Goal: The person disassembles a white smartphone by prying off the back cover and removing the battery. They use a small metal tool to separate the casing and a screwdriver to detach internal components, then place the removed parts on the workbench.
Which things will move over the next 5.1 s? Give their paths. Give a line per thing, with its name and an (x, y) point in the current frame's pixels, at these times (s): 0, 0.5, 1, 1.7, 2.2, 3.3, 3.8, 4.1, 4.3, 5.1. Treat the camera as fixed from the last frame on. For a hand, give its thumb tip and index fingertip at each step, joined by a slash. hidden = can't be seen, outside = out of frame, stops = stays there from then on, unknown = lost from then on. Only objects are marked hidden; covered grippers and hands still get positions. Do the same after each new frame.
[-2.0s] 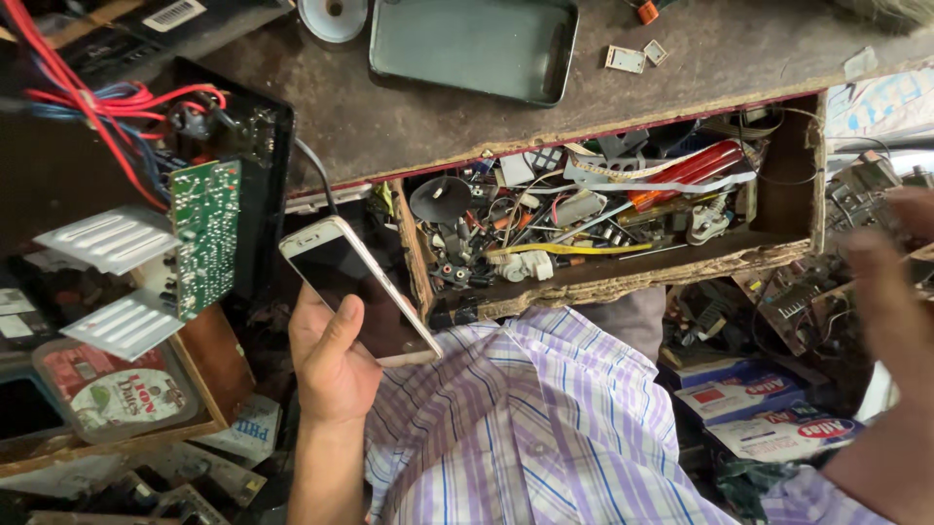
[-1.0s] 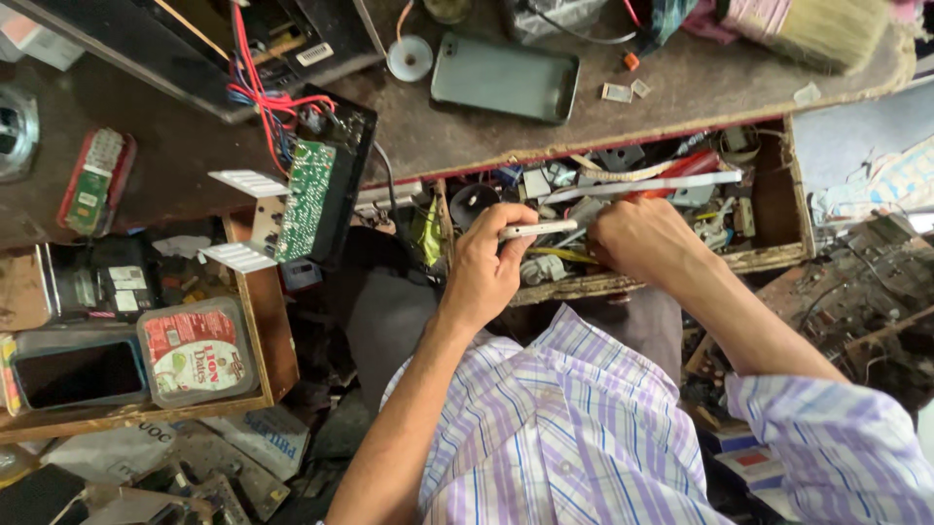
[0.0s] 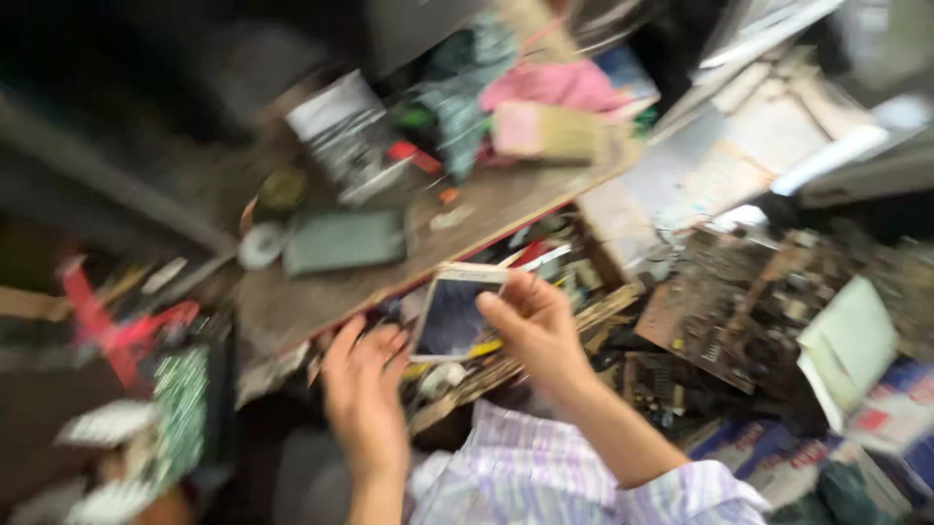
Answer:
white smartphone: (457, 312) (462, 308) (394, 343) (468, 345) (473, 339) stops
thin metal pry tool: hidden hidden hidden (597, 332) (624, 325) (585, 350) (573, 376) (566, 388) (575, 349) (596, 329)
left hand: (367, 349)/(361, 318) (397, 326)/(432, 309) (384, 333)/(342, 334) (465, 331)/(413, 323) (466, 322)/(424, 320) (465, 312)/(421, 325) (467, 316)/(420, 328) stops
right hand: (489, 300)/(488, 287) (485, 308)/(482, 286) (541, 307)/(525, 285) (597, 331)/(577, 316) (630, 330)/(630, 315) (560, 346)/(583, 339) (537, 353)/(556, 358) (535, 356)/(545, 360) (550, 342)/(568, 342) (571, 326)/(588, 319)

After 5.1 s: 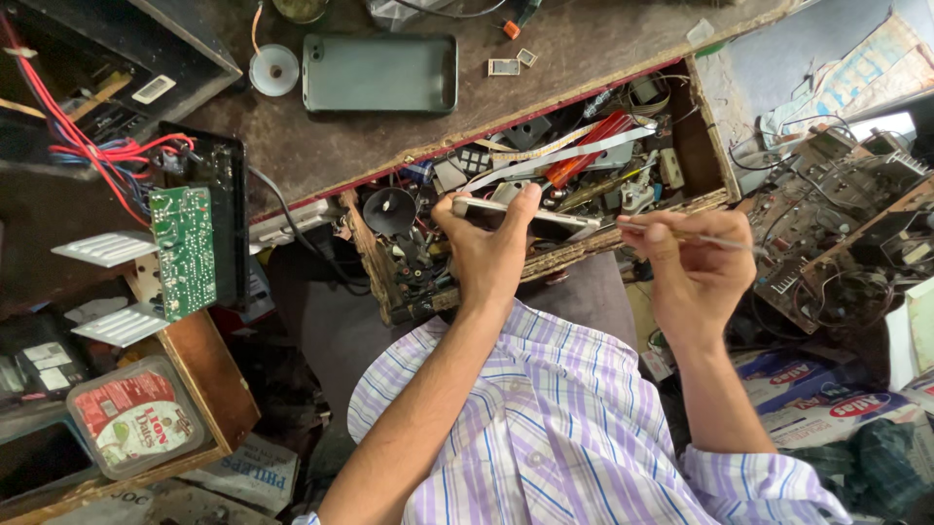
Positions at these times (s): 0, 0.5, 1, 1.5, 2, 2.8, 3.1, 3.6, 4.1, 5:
white smartphone: (525, 219) (526, 219) (523, 219) (514, 219) (509, 215) (497, 209) (503, 210) (513, 214) (518, 221) (517, 223)
thin metal pry tool: (683, 235) (649, 238) (644, 229) (610, 251) (608, 245) (663, 221) (648, 227) (641, 219) (606, 285) (630, 171)
left hand: (531, 191)/(469, 194) (531, 188)/(469, 195) (530, 192)/(468, 192) (523, 192)/(469, 193) (523, 193)/(468, 191) (531, 217)/(446, 157) (521, 229)/(447, 153) (537, 243)/(449, 151) (540, 246)/(477, 174) (528, 241)/(486, 181)
right hand: (651, 226)/(676, 220) (611, 229)/(639, 228) (602, 221)/(625, 221) (578, 229)/(602, 235) (570, 225)/(594, 227) (649, 212)/(660, 206) (617, 216)/(637, 208) (606, 209)/(632, 201) (562, 233)/(580, 241) (593, 186)/(604, 181)

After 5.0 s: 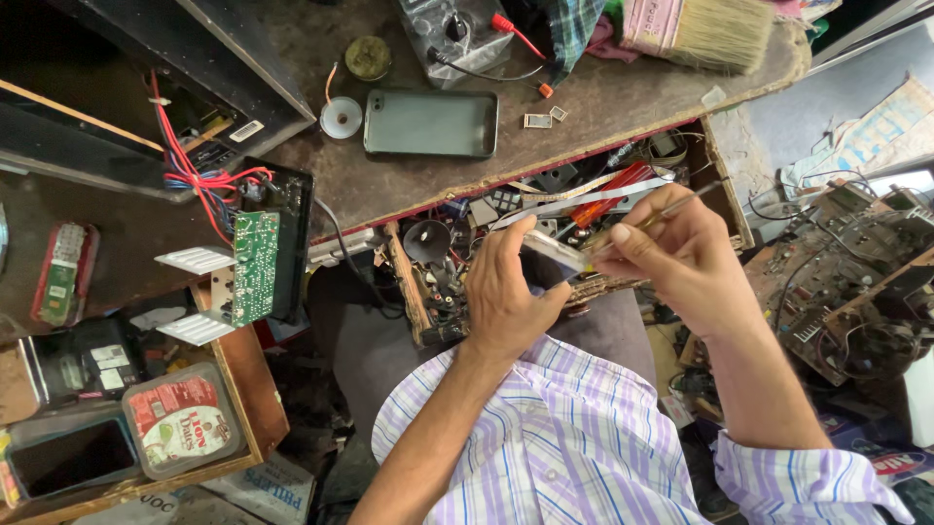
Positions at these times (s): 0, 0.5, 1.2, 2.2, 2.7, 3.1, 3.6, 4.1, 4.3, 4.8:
white smartphone: (552, 257) (549, 256) (567, 259) (569, 258) (565, 262) (574, 262) (568, 261) (570, 264) (566, 263) (558, 263)
thin metal pry tool: (657, 217) (657, 256) (652, 258) (644, 263) (625, 285) (629, 216) (610, 238) (601, 185) (603, 184) (613, 253)
left hand: (559, 275)/(528, 217) (555, 277)/(517, 209) (558, 285)/(537, 208) (557, 282)/(539, 208) (564, 295)/(544, 211) (569, 295)/(549, 214) (568, 291)/(541, 209) (572, 293)/(546, 219) (577, 286)/(539, 229) (575, 284)/(533, 233)
right hand: (623, 228)/(633, 225) (623, 250)/(644, 245) (612, 251)/(634, 245) (606, 249)/(632, 247) (575, 242)/(588, 246) (582, 224)/(585, 220) (572, 225)/(580, 224) (571, 208)/(586, 200) (564, 206)/(582, 203) (575, 244)/(583, 235)

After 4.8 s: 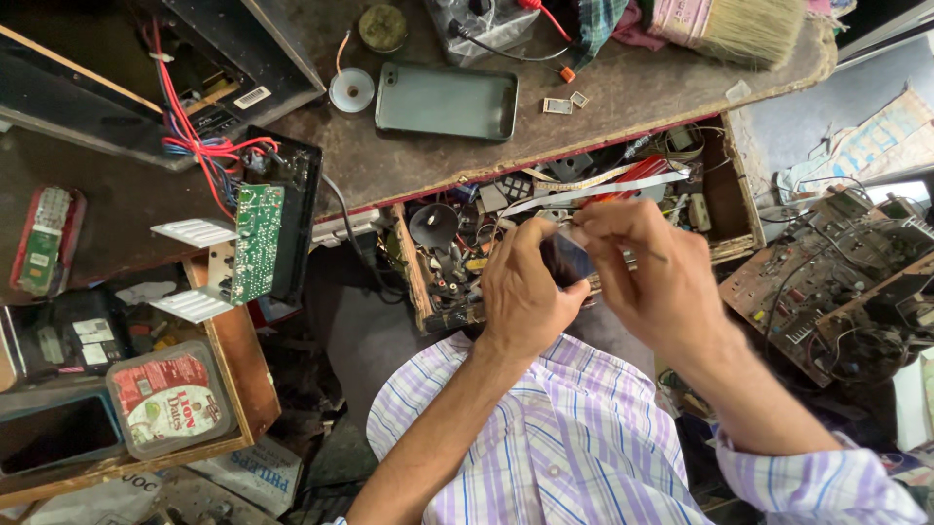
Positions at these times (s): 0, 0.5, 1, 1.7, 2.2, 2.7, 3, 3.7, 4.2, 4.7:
white smartphone: (568, 254) (558, 243) (558, 243) (553, 243) (559, 248) (555, 246) (557, 246) (555, 244) (534, 228) (540, 233)
thin metal pry tool: (630, 245) (703, 244) (668, 252) (619, 304) (651, 206) (644, 216) (646, 239) (622, 185) (678, 254) (646, 270)
left hand: (583, 276)/(545, 222) (568, 263)/(522, 217) (566, 260)/(517, 212) (574, 262)/(525, 214) (569, 265)/(527, 219) (574, 262)/(516, 220) (573, 266)/(519, 225) (569, 264)/(514, 221) (567, 243)/(494, 201) (563, 246)/(494, 209)
right hand: (591, 235)/(601, 226) (664, 227)/(688, 226) (627, 241)/(652, 239) (588, 251)/(596, 255) (612, 206)/(626, 203) (595, 228)/(603, 220) (600, 230)/(620, 226) (592, 197)/(602, 194) (644, 238)/(669, 236) (611, 240)/(638, 243)

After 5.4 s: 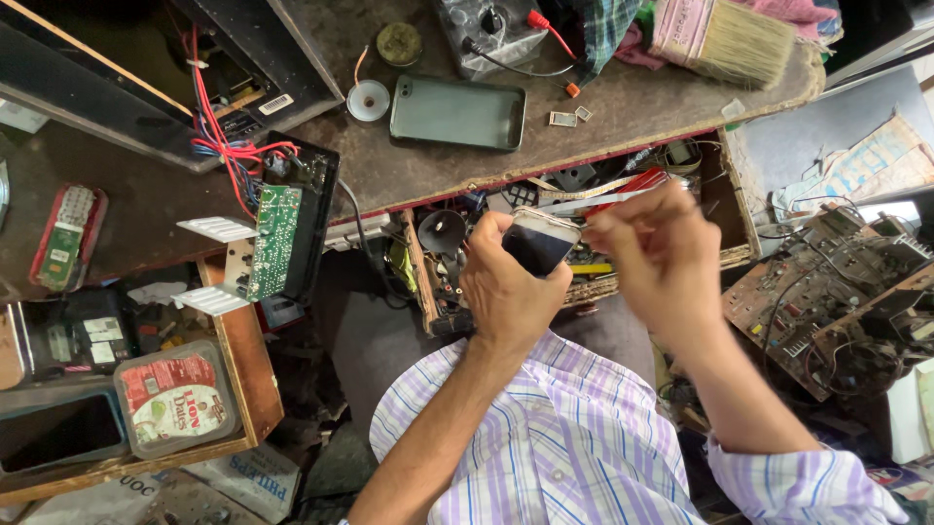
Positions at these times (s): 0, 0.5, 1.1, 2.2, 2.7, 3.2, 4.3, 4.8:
white smartphone: (540, 241) (548, 239) (550, 231) (524, 237) (513, 236) (500, 239) stops
thin metal pry tool: (642, 223) (655, 202) (650, 198) (625, 223) (590, 236) (568, 265) (551, 280) (557, 250)
left hand: (557, 257)/(501, 218) (565, 251)/(509, 210) (592, 252)/(513, 195) (504, 222)/(485, 224) (504, 226)/(483, 231) (510, 231)/(487, 235) stops
right hand: (600, 220)/(618, 219) (610, 207)/(624, 202) (604, 209)/(620, 204) (597, 217)/(612, 213) (554, 234)/(571, 228) (538, 244)/(548, 248) (533, 252)/(526, 244) (531, 245)/(539, 237)

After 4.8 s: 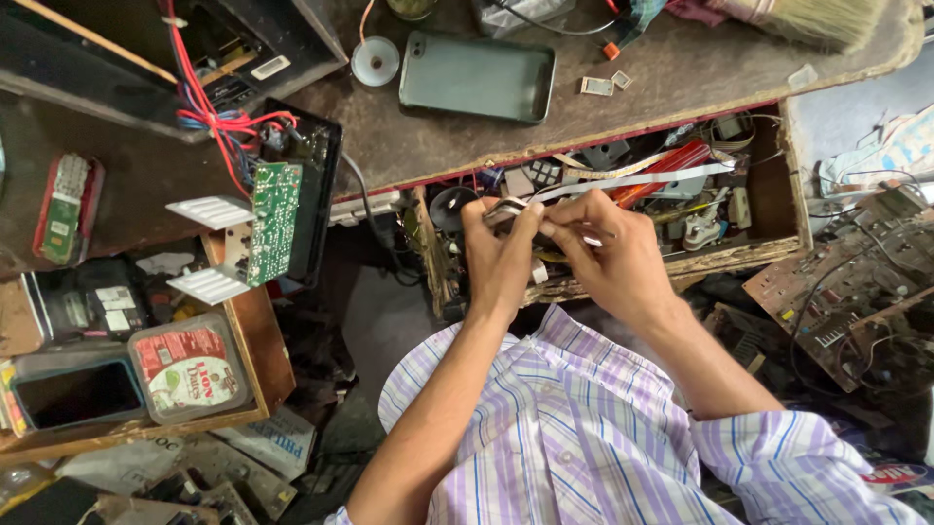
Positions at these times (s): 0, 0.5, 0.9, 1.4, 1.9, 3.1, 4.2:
white smartphone: (515, 213) (501, 224) (498, 222) (499, 219) (498, 219) (509, 227) (521, 246)
thin metal pry tool: (581, 236) (635, 242) (598, 234) (585, 237) (550, 278) (632, 248) (569, 232)
left hand: (532, 209)/(505, 206) (483, 210)/(455, 209) (482, 210)/(457, 210) (484, 208)/(455, 208) (483, 208)/(458, 206) (486, 216)/(462, 207) (526, 277)/(510, 189)
right hand: (552, 229)/(562, 220) (599, 227)/(617, 227) (561, 232)/(577, 226) (549, 228)/(562, 225) (536, 249)/(523, 238) (599, 244)/(610, 238) (541, 301)/(529, 224)

